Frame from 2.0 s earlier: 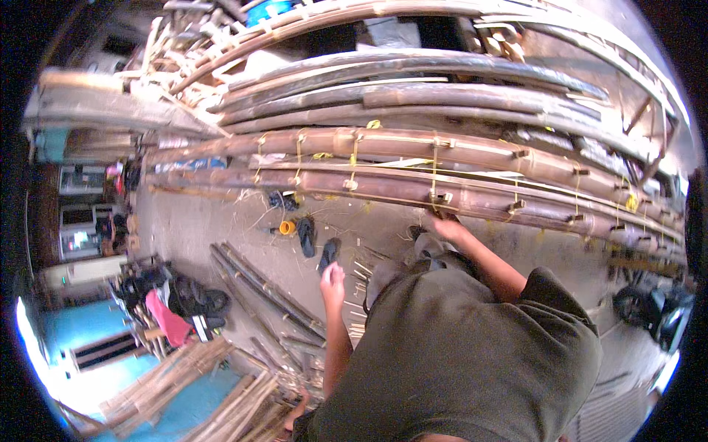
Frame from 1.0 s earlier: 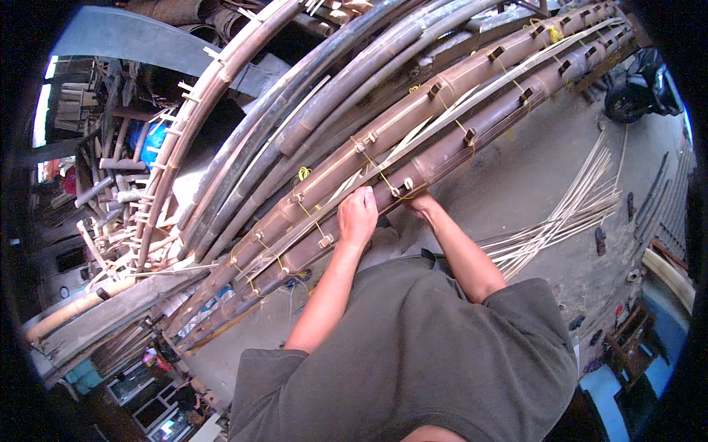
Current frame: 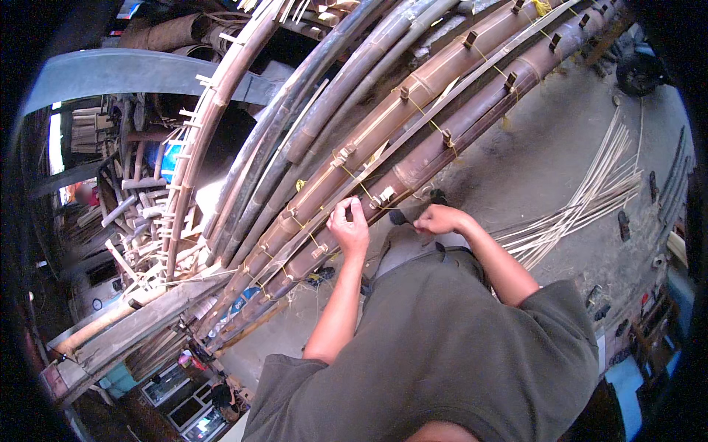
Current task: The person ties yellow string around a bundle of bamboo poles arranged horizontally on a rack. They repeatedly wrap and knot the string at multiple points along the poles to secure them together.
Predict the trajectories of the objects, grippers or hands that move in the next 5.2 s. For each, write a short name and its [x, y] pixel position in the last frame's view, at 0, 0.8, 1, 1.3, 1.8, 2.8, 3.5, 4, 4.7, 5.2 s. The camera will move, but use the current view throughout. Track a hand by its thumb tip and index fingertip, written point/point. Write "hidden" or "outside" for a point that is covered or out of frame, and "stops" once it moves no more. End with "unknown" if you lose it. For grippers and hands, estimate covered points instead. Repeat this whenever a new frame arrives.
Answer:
yellow string: [371, 199] [355, 206] [354, 213] [353, 210] [353, 209] [342, 205] [345, 209] [346, 211] [345, 212] [354, 213]
left hand: [354, 201]/[352, 201] [342, 203]/[347, 203] [337, 210]/[344, 208] [330, 208]/[335, 214] [342, 207]/[344, 211] [368, 200]/[372, 201] [368, 208]/[368, 202] [364, 217]/[366, 208] [367, 216]/[369, 207] [372, 209]/[365, 202]
right hand: [416, 223]/[421, 227] [381, 230]/[381, 213] [386, 212]/[379, 214] [388, 210]/[389, 211] [386, 209]/[388, 206] [381, 202]/[376, 188] [379, 207]/[376, 196] [392, 209]/[385, 206] [396, 211]/[385, 207] [401, 220]/[397, 215]

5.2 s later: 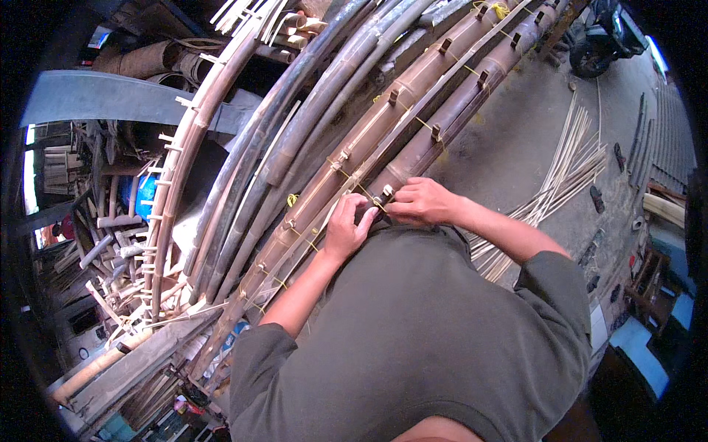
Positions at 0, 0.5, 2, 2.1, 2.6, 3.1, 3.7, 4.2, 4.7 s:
left hand: [371, 209]/[365, 202] [353, 190]/[352, 182] unknown
right hand: [401, 215]/[397, 210] [410, 219]/[418, 212] [476, 310]/[474, 307] [468, 308]/[462, 307] [444, 295]/[440, 291] [438, 294]/[433, 291] [441, 293]/[435, 291] [449, 291]/[445, 289] [460, 323]/[456, 323]

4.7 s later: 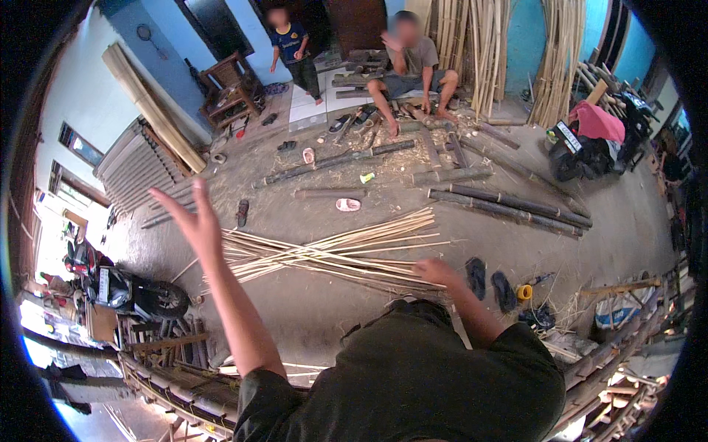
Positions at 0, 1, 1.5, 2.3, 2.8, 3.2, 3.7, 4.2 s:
left hand: [200, 180]/[154, 190] [339, 329]/[338, 329] [334, 324]/[337, 325] [343, 337]/[347, 340] [345, 324]/[346, 326] [350, 339]/[353, 342] [335, 342]/[335, 344] [301, 341]/[305, 342]
right hand: [414, 271]/[418, 268] [536, 210]/[541, 187] [516, 217]/[527, 201] [445, 244]/[448, 246] [424, 274]/[432, 277] [433, 261]/[438, 266] [401, 282]/[409, 285] [355, 278]/[364, 278]

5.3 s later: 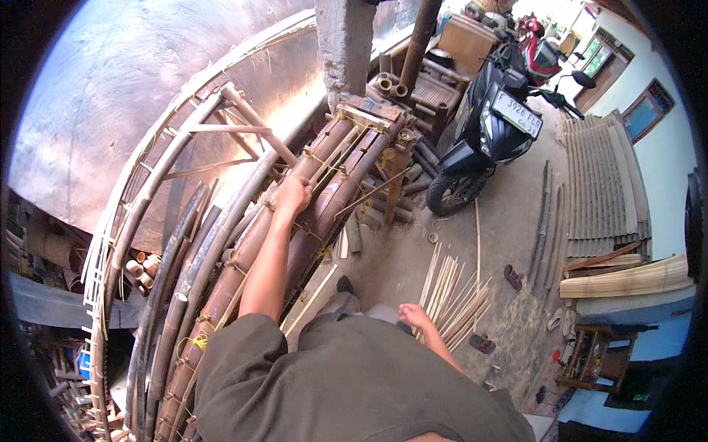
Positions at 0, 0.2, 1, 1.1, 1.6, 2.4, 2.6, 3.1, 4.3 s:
yellow string: [323, 162] [323, 162] [256, 201] [281, 239] [278, 222] [335, 161] [324, 174] [320, 170] [323, 162]
left hand: [311, 188]/[307, 187] [315, 184]/[313, 181] [327, 177]/[317, 173] [325, 179]/[321, 178] [323, 179]/[323, 180] [286, 133]/[290, 138] [276, 149]/[277, 154] [277, 143]/[276, 148] [357, 141]/[355, 145]
right hand: [402, 307]/[399, 307] [405, 273]/[402, 277] [281, 164]/[278, 174] [285, 160]/[288, 161] [280, 151]/[290, 149] [359, 200]/[377, 203] [355, 209]/[371, 213] [362, 210]/[376, 212] [321, 105]/[323, 113]

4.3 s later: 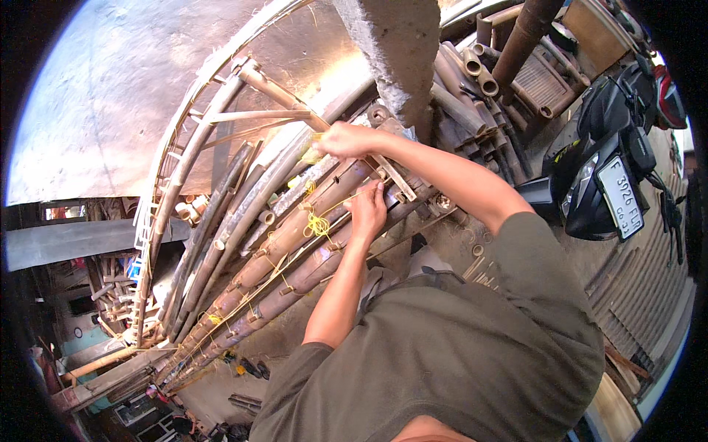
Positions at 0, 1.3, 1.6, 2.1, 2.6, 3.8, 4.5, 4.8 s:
yellow string: [282, 273] [212, 276] [219, 278] [278, 280] stops
yellow string: hidden [222, 337] [222, 337] [233, 324] [241, 314] [237, 315] [244, 307] [244, 307]
yellow string: hidden [214, 320] [214, 320] [214, 320] [214, 320] [214, 320] [230, 319] [187, 310]
left hand: [380, 186]/[381, 187] [292, 270]/[286, 263] [283, 265]/[288, 260] [250, 219]/[255, 215] [255, 290]/[252, 284] [219, 270]/[223, 265] [233, 315]/[235, 312] [231, 315]/[234, 309]
right hand: [324, 151]/[331, 157] [247, 287]/[249, 290] [232, 251]/[244, 252] [296, 321]/[308, 318] [269, 313]/[263, 313] [247, 357]/[248, 352] [189, 316]/[176, 312] [161, 333]/[159, 329]

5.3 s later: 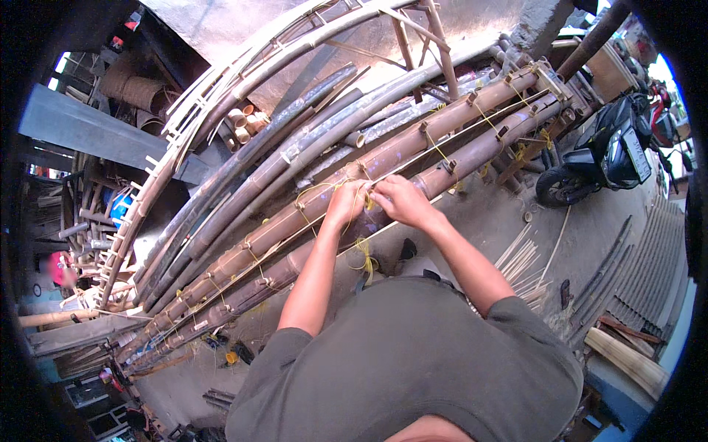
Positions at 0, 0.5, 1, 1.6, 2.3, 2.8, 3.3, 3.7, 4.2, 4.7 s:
yellow string: [366, 210] [330, 169] [377, 194] [314, 228] [316, 242] [306, 230] stops
yellow string: hidden hidden hidden [235, 282] [235, 282] [200, 296] [178, 304] [239, 308] [242, 286] [235, 280]
yellow string: hidden hidden hidden hidden hidden hidden [218, 295] [218, 295] [197, 293] [177, 291]
left hand: [368, 187]/[372, 184] [368, 184]/[369, 183] [345, 130]/[351, 133] [306, 226]/[302, 219] [308, 221]/[313, 222] [288, 178]/[286, 172] [263, 260]/[260, 249] [260, 257]/[264, 255] [248, 207]/[250, 207] [231, 288]/[229, 284]
right hand: [372, 202]/[374, 195] [333, 151]/[343, 164] [382, 252]/[391, 255] [340, 246]/[330, 249] [318, 291]/[335, 287] [295, 298]/[300, 287] [201, 268]/[216, 272] [259, 315]/[274, 313] [277, 294]/[273, 296] [194, 297]/[190, 299]

